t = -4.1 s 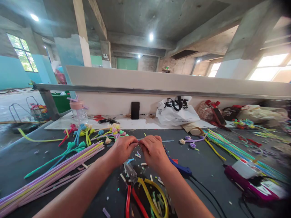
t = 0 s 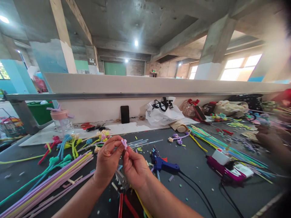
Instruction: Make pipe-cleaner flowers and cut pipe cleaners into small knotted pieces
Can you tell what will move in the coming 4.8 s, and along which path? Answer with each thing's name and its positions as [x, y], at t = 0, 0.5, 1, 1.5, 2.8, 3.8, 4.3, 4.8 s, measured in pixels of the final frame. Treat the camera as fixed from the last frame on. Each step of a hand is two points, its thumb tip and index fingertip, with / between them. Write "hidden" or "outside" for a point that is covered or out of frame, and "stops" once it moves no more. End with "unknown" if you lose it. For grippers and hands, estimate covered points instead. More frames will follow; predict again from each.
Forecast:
lilac pipe cleaner with knotted end: [124, 144] [125, 146] [127, 146] [119, 140] [127, 152] [114, 167] [124, 167] [127, 168]
left hand: [124, 145]/[125, 145] [122, 148]/[125, 148] [124, 152]/[128, 152] [115, 146]/[118, 146] [121, 144]/[119, 146] [115, 141]/[114, 143] [125, 146]/[126, 149] [129, 145]/[129, 146]
right hand: [126, 151]/[129, 146] [126, 149]/[127, 146] [130, 146]/[130, 150] [135, 141]/[136, 139] [127, 152]/[123, 154] [116, 171]/[108, 177] [129, 144]/[128, 145] [131, 143]/[132, 142]

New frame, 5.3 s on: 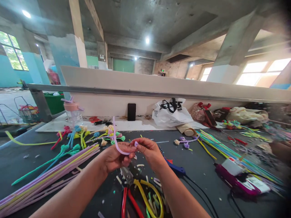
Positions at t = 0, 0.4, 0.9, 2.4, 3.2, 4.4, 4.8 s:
lilac pipe cleaner with knotted end: [118, 148] [133, 132] [129, 130] [136, 133] [133, 136] [128, 131] [128, 132]
left hand: [135, 149]/[136, 148] [135, 142]/[136, 141] [131, 138]/[129, 141] [130, 139]/[129, 141] [128, 140]/[126, 142] [124, 136]/[122, 138] [125, 137]/[123, 139]
right hand: [137, 145]/[134, 143] [138, 143]/[140, 142] [134, 145]/[136, 146] [132, 154]/[132, 153] [128, 158]/[128, 159] [132, 145]/[128, 155] [128, 149]/[128, 157]

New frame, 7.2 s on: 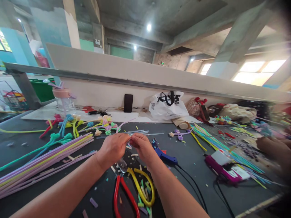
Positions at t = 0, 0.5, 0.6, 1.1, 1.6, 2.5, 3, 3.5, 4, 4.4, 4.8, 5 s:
lilac pipe cleaner with knotted end: [129, 142] [132, 135] [133, 132] [133, 135] [137, 139] [142, 152] [147, 147] [149, 149] [147, 133] [127, 167] [122, 170] [122, 172]
left hand: [125, 141]/[129, 144] [128, 139]/[129, 141] [129, 139]/[130, 141] [132, 139]/[130, 146] [138, 143]/[135, 148] [144, 161]/[145, 163] [147, 164]/[147, 163] [149, 166]/[151, 162] [132, 144]/[130, 143] [90, 154]/[90, 151] [89, 149]/[92, 149] [94, 139]/[98, 139]
right hand: [132, 137]/[132, 143] [139, 131]/[137, 138] [140, 130]/[135, 135] [135, 132]/[132, 135] [139, 131]/[137, 136] [155, 127]/[150, 129] unknown

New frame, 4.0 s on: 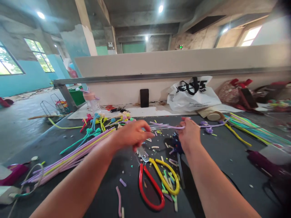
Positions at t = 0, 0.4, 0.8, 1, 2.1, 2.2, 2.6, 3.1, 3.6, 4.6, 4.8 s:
lilac pipe cleaner with knotted end: [167, 127] [149, 158] [145, 160] [145, 162] [148, 161] [155, 164] [133, 130] [123, 168] [92, 154] [99, 179] [100, 169]
scissors with red and yellow handles: [148, 165] [148, 165] [148, 165] [148, 165] [148, 165] [148, 165] [148, 165] [148, 165] [146, 169] [140, 167] [140, 163]
left hand: [152, 136]/[150, 136] [116, 145]/[116, 143] [115, 141]/[117, 141] [118, 133]/[121, 133] [147, 127]/[145, 130] [147, 126]/[144, 129] [123, 110]/[122, 113] [118, 133]/[117, 133] [121, 143]/[119, 147] [126, 151]/[127, 147] [126, 149]/[127, 147]
right hand: [183, 116]/[181, 120] [148, 131]/[148, 137] [146, 138]/[145, 139] [146, 139]/[145, 141] [147, 136]/[149, 140] [147, 137]/[149, 140] [139, 143]/[143, 146] [130, 205]/[135, 213] [166, 182]/[164, 185] [154, 176]/[146, 160] [155, 181]/[146, 166]

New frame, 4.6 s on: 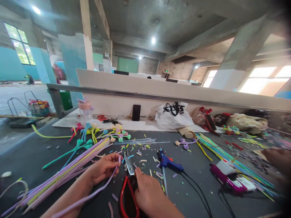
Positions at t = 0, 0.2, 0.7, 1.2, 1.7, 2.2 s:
lilac pipe cleaner with knotted end: [93, 194] [95, 183] [97, 181] [93, 182] [92, 181] [102, 193]
scissors with red and yellow handles: [132, 179] [131, 177] [131, 178] [137, 168] [140, 168] [166, 191]
right hand: [143, 188]/[136, 173] [144, 192]/[136, 178] [144, 191]/[135, 181] [144, 180]/[142, 175] [147, 172]/[140, 176] [174, 209]/[166, 215]

